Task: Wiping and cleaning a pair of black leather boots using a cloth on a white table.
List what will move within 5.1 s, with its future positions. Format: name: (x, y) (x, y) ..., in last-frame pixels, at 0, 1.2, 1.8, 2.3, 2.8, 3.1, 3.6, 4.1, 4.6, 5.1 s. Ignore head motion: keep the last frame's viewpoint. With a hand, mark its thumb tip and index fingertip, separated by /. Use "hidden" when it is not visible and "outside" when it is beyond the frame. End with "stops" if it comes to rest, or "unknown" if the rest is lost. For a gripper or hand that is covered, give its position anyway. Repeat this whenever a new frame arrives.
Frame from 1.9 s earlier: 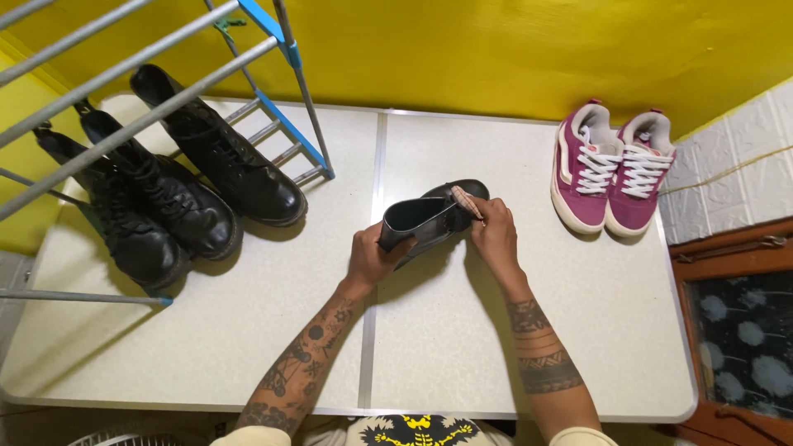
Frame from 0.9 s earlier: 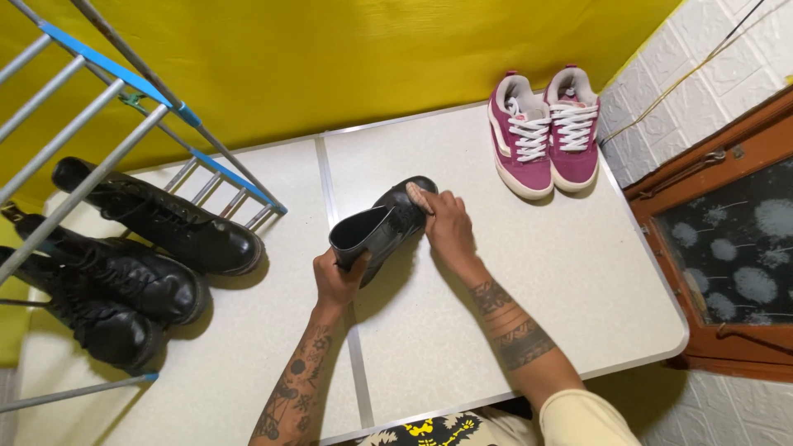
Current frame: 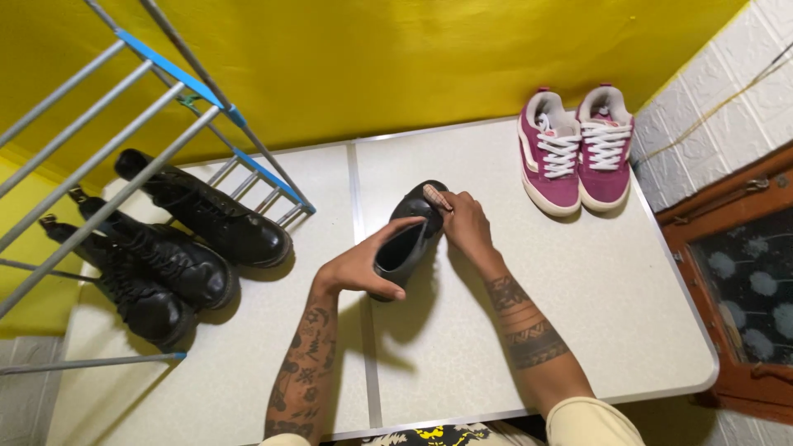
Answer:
black leather boot: (409, 238) (403, 236) (399, 237) (391, 232) (384, 230) (379, 231) (384, 230) (387, 227) (394, 228) (401, 237)
checkered cloth: (435, 197) (433, 226) (440, 247) (423, 221) (394, 269) (400, 239) (389, 277) (377, 276) (405, 263) (449, 234)
left hand: (403, 299)/(420, 221) (431, 283)/(407, 208) (434, 271)/(405, 211) (394, 227)/(391, 213) (366, 224)/(372, 212) (350, 210)/(369, 208) (367, 221)/(377, 217) (368, 225)/(375, 222) (397, 249)/(397, 230) (358, 238)/(402, 208)
right hand: (442, 204)/(438, 191) (430, 237)/(429, 221) (430, 252)/(422, 239) (421, 234)/(416, 220) (412, 272)/(394, 262) (411, 241)/(400, 230) (404, 277)/(390, 274) (389, 283)/(379, 275) (412, 262)/(403, 257) (445, 247)/(444, 235)

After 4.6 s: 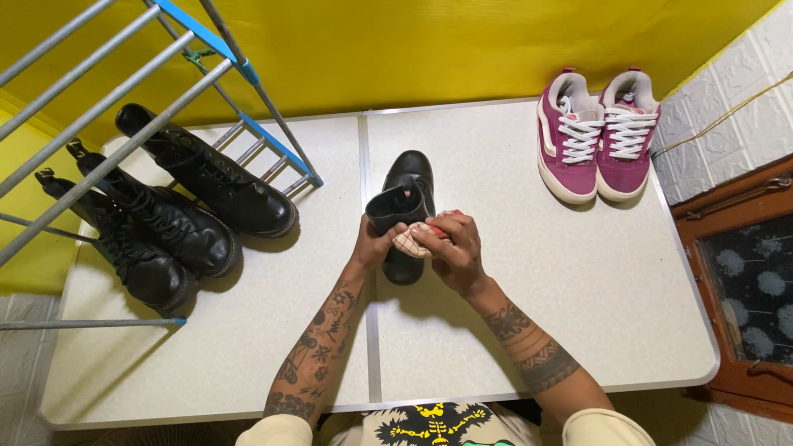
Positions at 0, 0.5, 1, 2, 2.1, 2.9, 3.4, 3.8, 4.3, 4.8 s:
checkered cloth: (414, 240) (460, 215) (445, 223) (439, 204) (441, 204) (442, 192) (403, 137) (418, 172) (402, 154) (399, 160)
left hand: (406, 226)/(407, 207) (369, 210)/(414, 184) (384, 211)/(422, 188) (424, 262)/(404, 181) (428, 258)/(410, 185) (435, 252)/(417, 195) (433, 245)/(418, 198) (430, 243)/(416, 199) (431, 242)/(416, 200) (426, 245)/(410, 202)
right hand: (421, 240)/(414, 233) (455, 228)/(454, 216) (440, 231)/(437, 225) (432, 214)/(427, 204) (432, 214)/(428, 202) (442, 202)/(438, 191) (419, 145)/(403, 134) (437, 182)/(417, 168) (420, 158)/(402, 147) (427, 166)/(397, 153)

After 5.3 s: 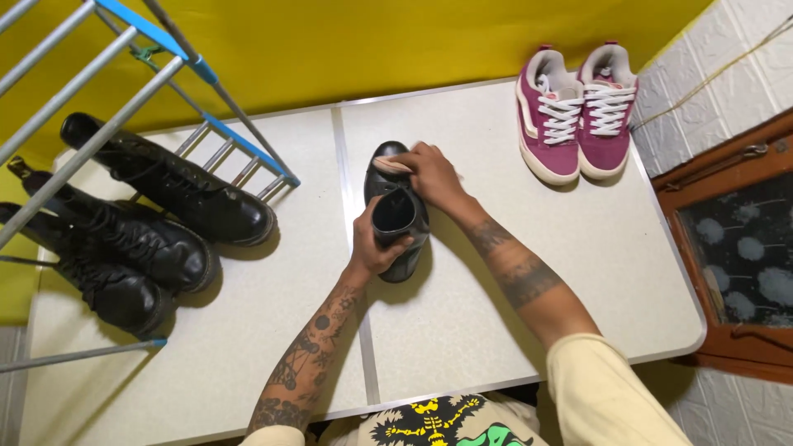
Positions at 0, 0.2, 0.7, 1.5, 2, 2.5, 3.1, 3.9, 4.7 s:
black leather boot: (395, 211) (395, 213) (393, 212) (383, 220) (383, 218) (382, 219) (393, 214) (393, 208) (386, 204)
checkered cloth: (392, 165) (370, 144) (394, 176) (379, 163) (373, 165) (369, 153) (397, 154) (421, 187) (420, 189)
left hand: (416, 236)/(401, 201) (414, 235)/(399, 201) (412, 241)/(398, 204) (410, 248)/(393, 205) (410, 243)/(394, 206) (412, 246)/(389, 201) (420, 243)/(405, 206) (415, 239)/(396, 202) (416, 228)/(388, 189)
right hand: (417, 173)/(391, 157) (382, 144)/(370, 140) (417, 181)/(398, 174) (401, 170)/(377, 156) (395, 169)/(377, 161) (391, 156)/(369, 149) (417, 163)/(399, 147) (422, 199)/(417, 184) (421, 198)/(413, 183)

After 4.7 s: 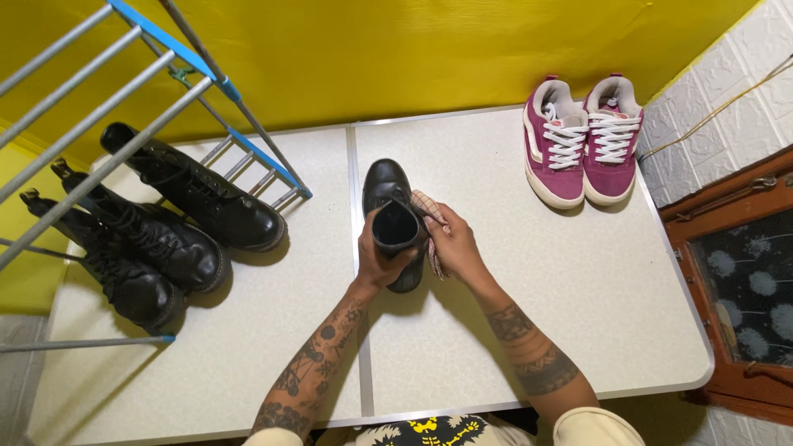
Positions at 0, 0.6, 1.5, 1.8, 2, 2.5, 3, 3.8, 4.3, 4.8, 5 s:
black leather boot: (393, 223) (394, 215) (385, 218) (388, 215) (393, 211) (397, 203) (400, 214) (392, 205) (393, 212) stops
checkered cloth: (428, 209) (432, 211) (425, 213) (424, 227) (418, 256) (397, 245) (451, 203) (417, 229) (435, 221) (437, 213) (442, 222)
left hand: (420, 248)/(396, 208) (417, 239)/(396, 201) (395, 248)/(387, 201) (393, 241)/(395, 203) (398, 234)/(399, 203) (388, 217)/(400, 226) (392, 222)/(402, 211) (384, 222)/(399, 217) (389, 220)/(401, 227) (428, 249)/(386, 187) (430, 259)/(382, 184)
right hand: (428, 218)/(421, 203) (430, 218)/(427, 200) (424, 224)/(417, 201) (428, 250)/(422, 219) (429, 269)/(421, 252) (408, 255)/(397, 240) (451, 213)/(443, 199) (423, 242)/(416, 220) (434, 236)/(430, 217) (429, 225)/(428, 204) (428, 216)/(426, 205)

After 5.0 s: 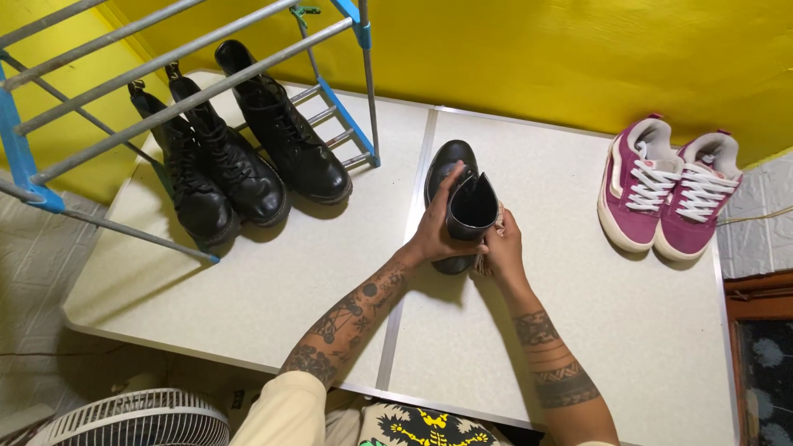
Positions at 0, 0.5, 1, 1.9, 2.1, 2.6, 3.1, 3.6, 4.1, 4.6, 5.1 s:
black leather boot: (462, 202) (460, 200) (463, 200) (475, 203) (478, 204) (469, 202) (465, 201) (460, 199) (463, 204) (467, 195) (467, 194)
checkered cloth: (498, 223) (497, 194) (500, 221) (508, 224) (510, 225) (503, 215) (502, 206) (495, 214) (502, 203) (473, 236) (475, 215)
left hand: (487, 254)/(460, 167) (489, 254)/(469, 178) (486, 245)/(469, 186) (498, 241)/(486, 181) (501, 244)/(488, 176) (489, 243)/(479, 187) (484, 241)/(473, 186) (481, 237)/(470, 191) (483, 236)/(474, 196) (460, 233)/(466, 198) (451, 227)/(473, 202)
right hand: (487, 213)/(487, 201) (489, 202)/(483, 186) (493, 226)/(486, 209) (500, 224)/(497, 208) (499, 220)/(497, 201) (498, 219)/(496, 201) (496, 213)/(495, 197) (488, 227)/(487, 213) (498, 207)/(498, 189) (471, 245)/(481, 221) (473, 225)/(483, 203)

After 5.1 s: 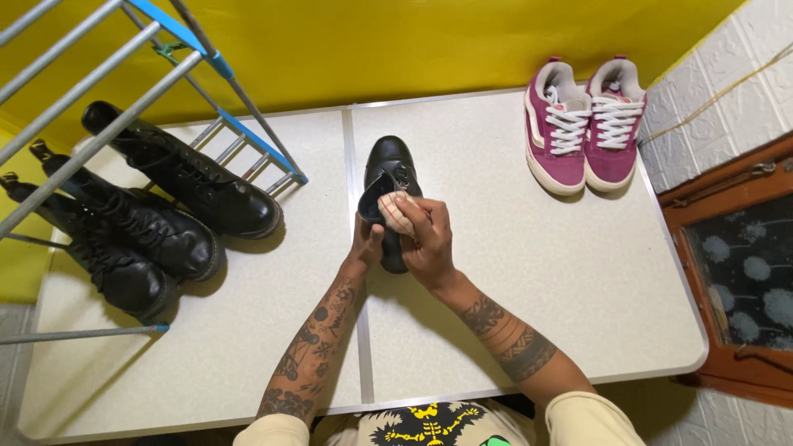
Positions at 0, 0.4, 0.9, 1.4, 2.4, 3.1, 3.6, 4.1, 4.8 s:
black leather boot: (388, 192) (387, 200) (377, 210) (378, 204) (380, 201) (389, 199) (391, 207) (399, 215) (395, 213)
checkered cloth: (396, 212) (415, 236) (393, 176) (380, 144) (407, 148) (419, 169) (404, 196) (392, 201) (449, 189)
left hand: (378, 230)/(399, 196) (387, 225)/(391, 196) (399, 268)/(365, 187) (401, 256)/(369, 204) (397, 252)/(372, 208) (369, 255)/(394, 210) (343, 225)/(346, 201) (375, 222)/(343, 166) (396, 220)/(348, 185)
right hand: (399, 222)/(398, 199) (420, 247)/(410, 229) (414, 188)/(390, 166) (402, 153)/(381, 136) (419, 161)/(408, 144) (420, 181)/(414, 168) (399, 212)/(392, 193) (386, 216)/(379, 198) (452, 199)/(452, 185)

